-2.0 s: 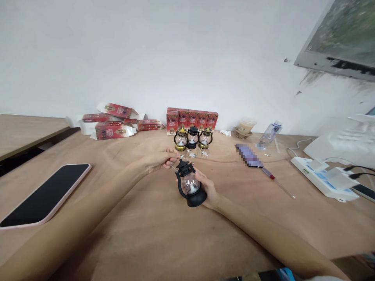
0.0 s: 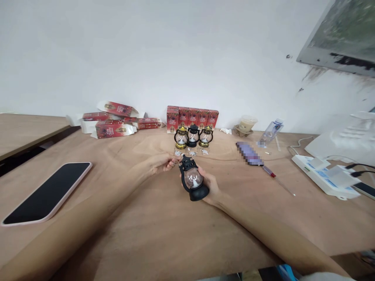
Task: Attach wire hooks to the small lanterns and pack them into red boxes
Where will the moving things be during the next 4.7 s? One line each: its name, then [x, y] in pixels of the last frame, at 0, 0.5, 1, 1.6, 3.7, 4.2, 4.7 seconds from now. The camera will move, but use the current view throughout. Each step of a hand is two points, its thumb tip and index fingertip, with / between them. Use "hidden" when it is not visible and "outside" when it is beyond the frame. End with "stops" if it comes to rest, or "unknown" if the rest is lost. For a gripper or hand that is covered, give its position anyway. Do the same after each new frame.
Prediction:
black mini lantern: [194, 180] [187, 181] [189, 173] [187, 175] stops
red cardboard lantern box: [149, 123] [149, 123] [149, 123] [150, 123] [210, 107] [168, 101] [178, 121]
thin wire hook: hidden hidden [198, 177] [188, 183] stops
right hand: [197, 167]/[187, 167] [189, 178]/[187, 166] [196, 174]/[194, 158] [203, 170]/[203, 157] [221, 125]/[221, 126] [211, 128]/[215, 109] [201, 123]/[217, 83]

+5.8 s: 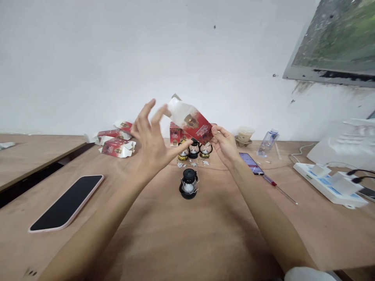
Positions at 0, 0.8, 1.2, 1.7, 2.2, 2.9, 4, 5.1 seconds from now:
red cardboard lantern box: [192, 123] [189, 131] [189, 133] [187, 134] [185, 136] [173, 139] [184, 143] [179, 132]
left hand: [188, 141]/[171, 108] [180, 141]/[180, 131] [180, 142]/[187, 134] [183, 148]/[187, 148] [184, 149]/[188, 140] [181, 142]/[179, 140] [188, 150]/[187, 130] [178, 133]/[169, 112]
right hand: [212, 128]/[210, 129] [203, 133]/[201, 121] [200, 135]/[201, 129] [206, 130]/[204, 134] [198, 145]/[192, 134] [193, 143]/[184, 138] [190, 143]/[197, 134] [182, 154]/[172, 148]

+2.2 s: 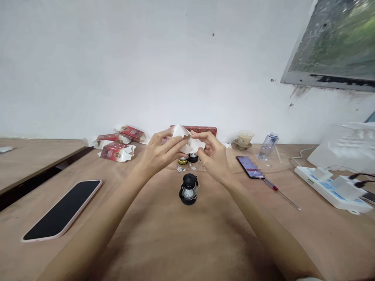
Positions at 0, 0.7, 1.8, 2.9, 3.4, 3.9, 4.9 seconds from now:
black mini lantern: [189, 190] [189, 190] [189, 190] [189, 190] [189, 190] [192, 191] [205, 154]
red cardboard lantern box: [185, 140] [173, 144] [184, 148] [178, 136] [165, 140] [183, 160] [193, 176]
left hand: [184, 153]/[188, 144] [180, 147]/[178, 145] [188, 155]/[187, 135] [177, 138]/[169, 117] [167, 138]/[151, 123] [187, 160]/[174, 147] [198, 178]/[186, 160]
right hand: [198, 150]/[191, 138] [193, 148]/[184, 143] [190, 148]/[197, 139] [181, 159]/[171, 153] [199, 197]/[200, 158] [193, 200]/[189, 179] [197, 159]/[209, 138]

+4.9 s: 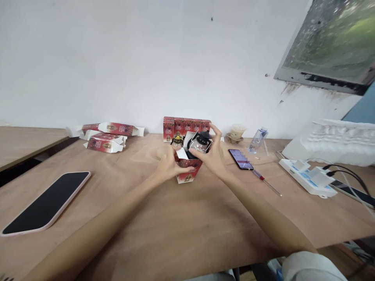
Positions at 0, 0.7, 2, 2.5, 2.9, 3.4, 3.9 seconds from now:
black mini lantern: [200, 145] [191, 149] [190, 167] hidden hidden hidden hidden
red cardboard lantern box: [187, 167] [189, 169] [187, 178] stops
left hand: [192, 168]/[181, 151] [190, 169]/[178, 155] [187, 178]/[186, 166] [189, 177]/[190, 153] [188, 179]/[184, 163] [188, 181]/[181, 159] [190, 187]/[186, 163]
right hand: [192, 149]/[204, 129] [189, 157]/[192, 145] [194, 154]/[190, 143] [191, 160]/[187, 146] [198, 163]/[188, 160] [195, 164]/[184, 162] [192, 158]/[181, 156]

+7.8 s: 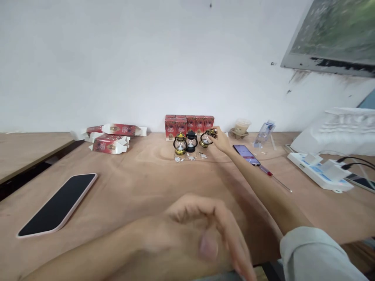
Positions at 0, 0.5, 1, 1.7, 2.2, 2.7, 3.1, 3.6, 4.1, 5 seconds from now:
bronze mini lantern: [208, 138] [182, 179] [168, 171] [164, 168] [170, 168] [173, 172] [174, 171] [170, 171] [175, 168] [174, 174]
small white battery cover: [203, 157] [203, 157] [203, 157] [199, 174] [195, 188] [197, 193] stops
left hand: [219, 249]/[229, 257] [190, 189]/[177, 158] [180, 174]/[175, 165] [176, 173]/[171, 167] [175, 176]/[167, 155] [177, 180]/[174, 158] [181, 179]/[173, 163] [176, 175]/[165, 162] [177, 176]/[171, 165] [178, 177]/[177, 167]
right hand: [210, 136]/[212, 129] [185, 166]/[184, 167] [190, 162]/[187, 158] [201, 167]/[197, 160] [196, 185]/[187, 178] [195, 183]/[187, 183] [190, 170]/[189, 167] [178, 168]/[179, 169] [186, 160]/[178, 160] [179, 173]/[178, 175]

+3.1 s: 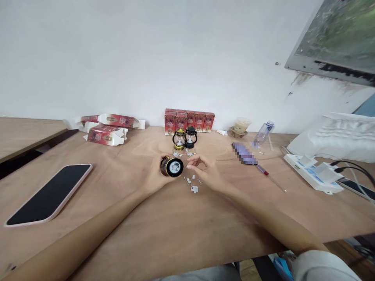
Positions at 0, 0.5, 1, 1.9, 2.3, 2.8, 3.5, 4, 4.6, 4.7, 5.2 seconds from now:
left hand: [179, 175]/[171, 158] [174, 170]/[163, 156] [175, 171]/[169, 160] [176, 172]/[175, 162] stops
right hand: [188, 166]/[187, 163] [176, 163]/[178, 164] [185, 155]/[177, 155] [177, 168]/[176, 171] [198, 150]/[194, 147] [189, 180]/[187, 181] [176, 166]/[177, 170] [189, 179]/[188, 180] [189, 185]/[190, 188] [191, 182]/[190, 184] [193, 185]/[194, 188]

